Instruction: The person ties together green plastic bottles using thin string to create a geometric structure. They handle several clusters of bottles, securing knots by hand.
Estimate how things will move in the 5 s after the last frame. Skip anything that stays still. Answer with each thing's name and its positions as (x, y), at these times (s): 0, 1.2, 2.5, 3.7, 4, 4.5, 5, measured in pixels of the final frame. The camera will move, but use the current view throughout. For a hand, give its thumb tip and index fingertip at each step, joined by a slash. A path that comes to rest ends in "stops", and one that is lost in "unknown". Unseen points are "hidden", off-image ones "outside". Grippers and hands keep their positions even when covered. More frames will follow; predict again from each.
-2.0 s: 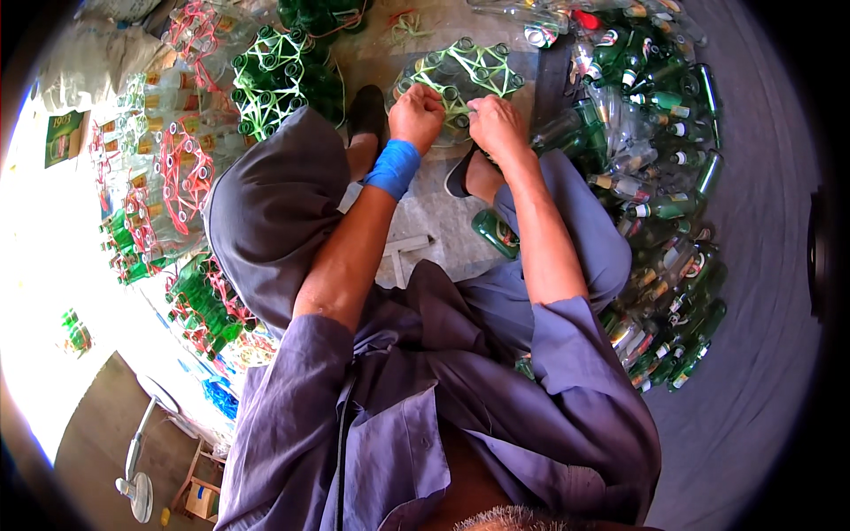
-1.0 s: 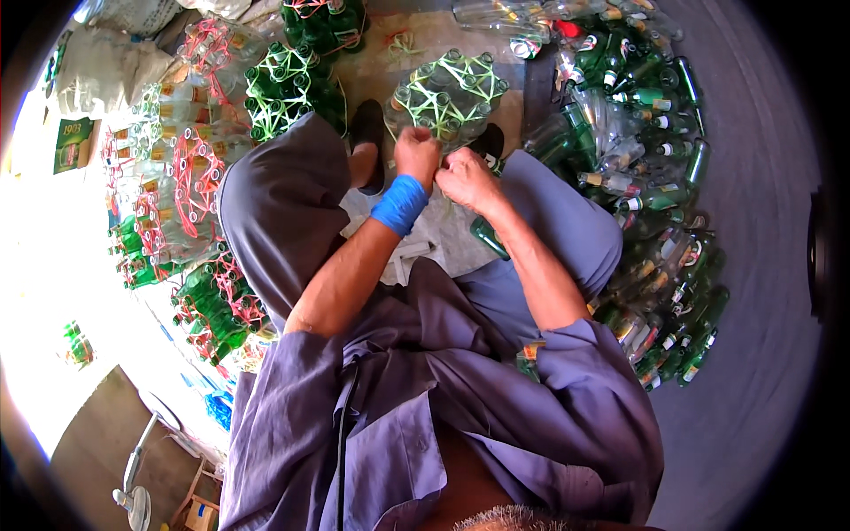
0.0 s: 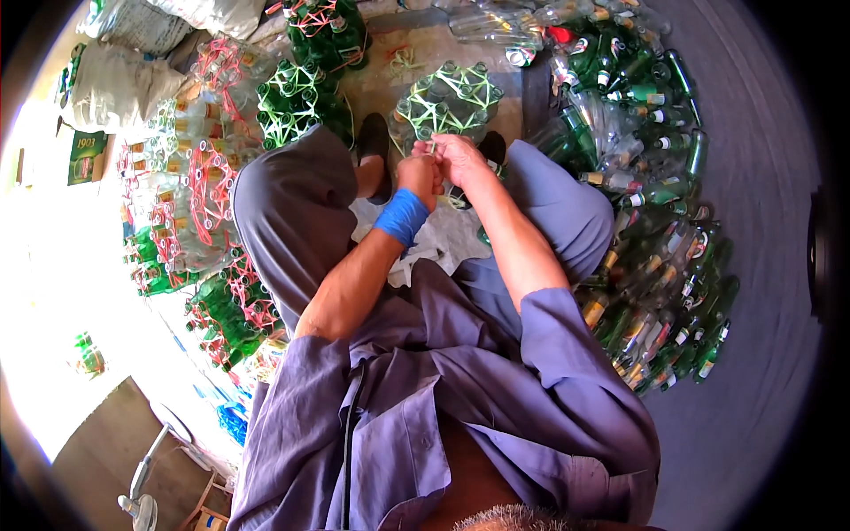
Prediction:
light green string: (432, 138) (425, 165) (444, 151) (437, 157) (439, 157) (441, 150) (438, 141)
left hand: (432, 154)/(435, 159) (439, 192)/(442, 192) (436, 146)/(419, 144) (431, 162)/(427, 151) (431, 163)/(429, 151) (439, 162)/(433, 154) (440, 156)/(435, 156)
right hand: (430, 134)/(427, 141) (439, 165)/(430, 168) (425, 180)/(424, 186) (448, 175)/(441, 176) (447, 173)/(447, 179) (446, 163)/(449, 172) (448, 147)/(452, 154)

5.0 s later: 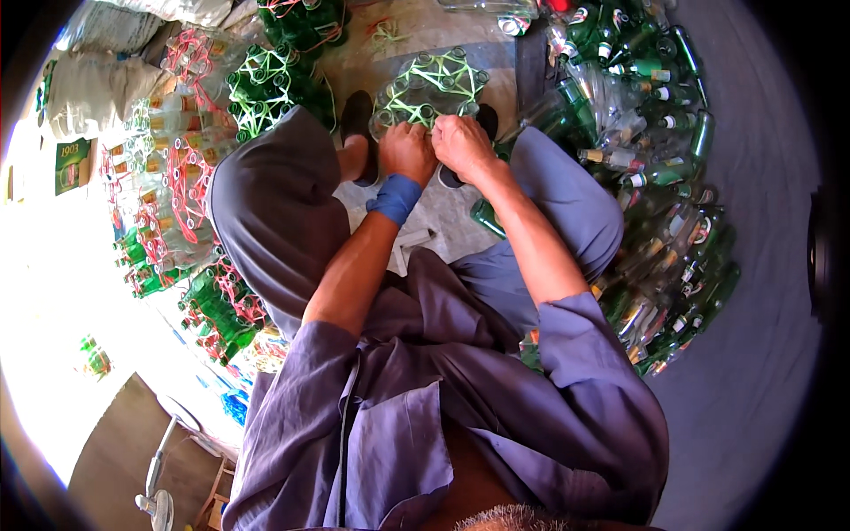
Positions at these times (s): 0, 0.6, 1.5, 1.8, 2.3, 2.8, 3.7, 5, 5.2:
left hand: (430, 135)/(425, 135) (424, 130)/(423, 126) (421, 128)/(419, 125) stops
right hand: (438, 126)/(443, 133) (451, 112)/(452, 110) (445, 116)/(447, 109) (441, 116)/(444, 110) (445, 119)/(449, 122) (443, 113)/(447, 113) (436, 129)/(435, 140) stops

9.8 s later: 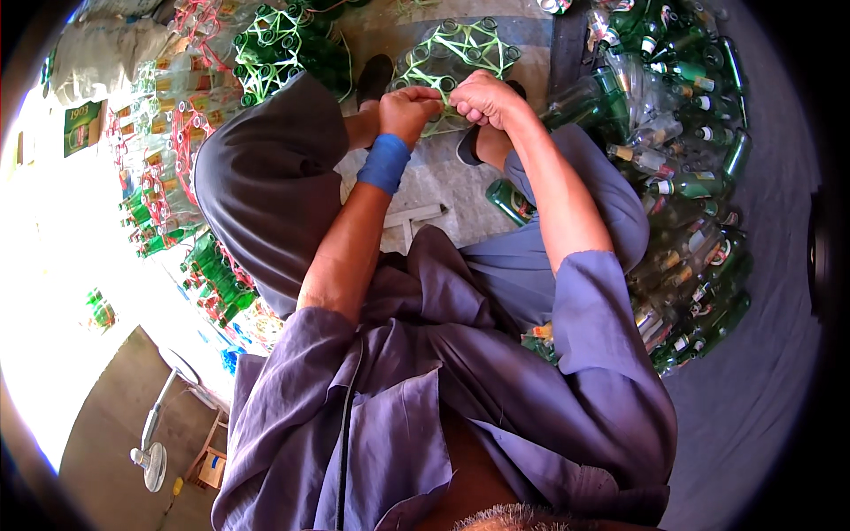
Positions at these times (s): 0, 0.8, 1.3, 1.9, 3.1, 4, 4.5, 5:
right hand: (453, 100)/(463, 104) (461, 95)/(464, 109) (456, 103)/(459, 106) (457, 102)/(458, 104) (459, 113)/(463, 119) (459, 113)/(461, 113) (454, 116)/(461, 115) (451, 118)/(457, 121)

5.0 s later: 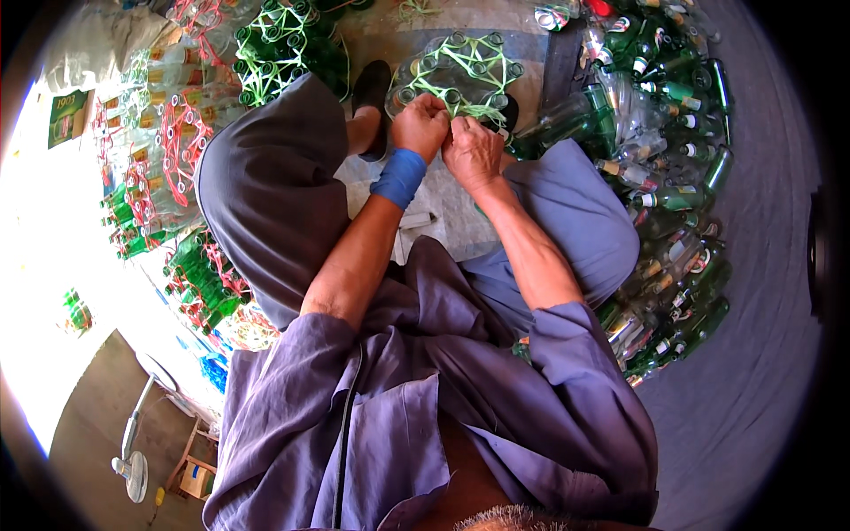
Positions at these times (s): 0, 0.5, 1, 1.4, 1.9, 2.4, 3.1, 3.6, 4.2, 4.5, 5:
left hand: (442, 112)/(441, 109) (440, 112)/(440, 108) (436, 109)/(432, 102) (435, 110)/(429, 103) (430, 112)/(425, 100) (420, 108)/(417, 96) (415, 102)/(410, 91) (427, 107)/(432, 103) (428, 109)/(420, 112) (421, 105)/(412, 111) (420, 107)/(414, 116)

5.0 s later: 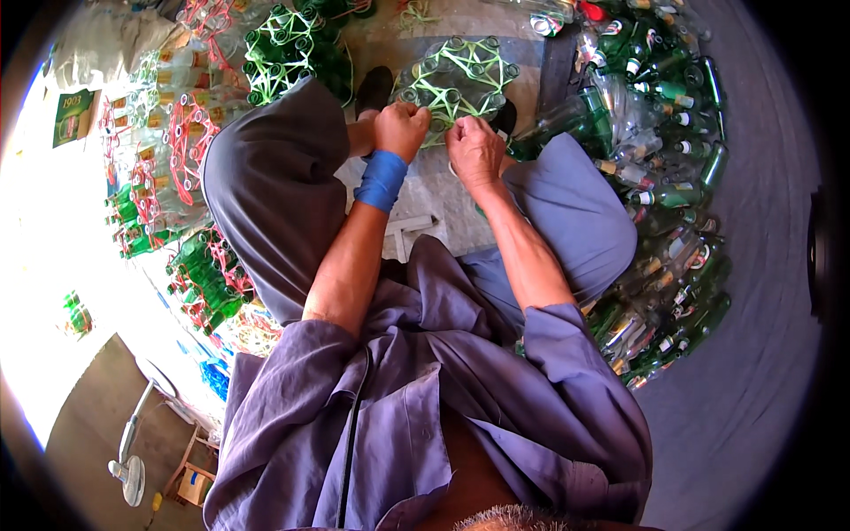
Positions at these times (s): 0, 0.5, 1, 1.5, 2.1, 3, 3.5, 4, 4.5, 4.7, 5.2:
left hand: (422, 109)/(417, 118) (430, 109)/(423, 114) (422, 112)/(423, 110) (437, 118)/(436, 114) (432, 109)/(427, 106) stops
right hand: (457, 124)/(460, 127) (457, 126)/(461, 127) (456, 130)/(453, 136) (459, 130)/(458, 137) (454, 129)/(455, 138) (448, 131)/(442, 137) (449, 130)/(447, 138) (449, 127)/(448, 133) (454, 128)/(454, 135) stops

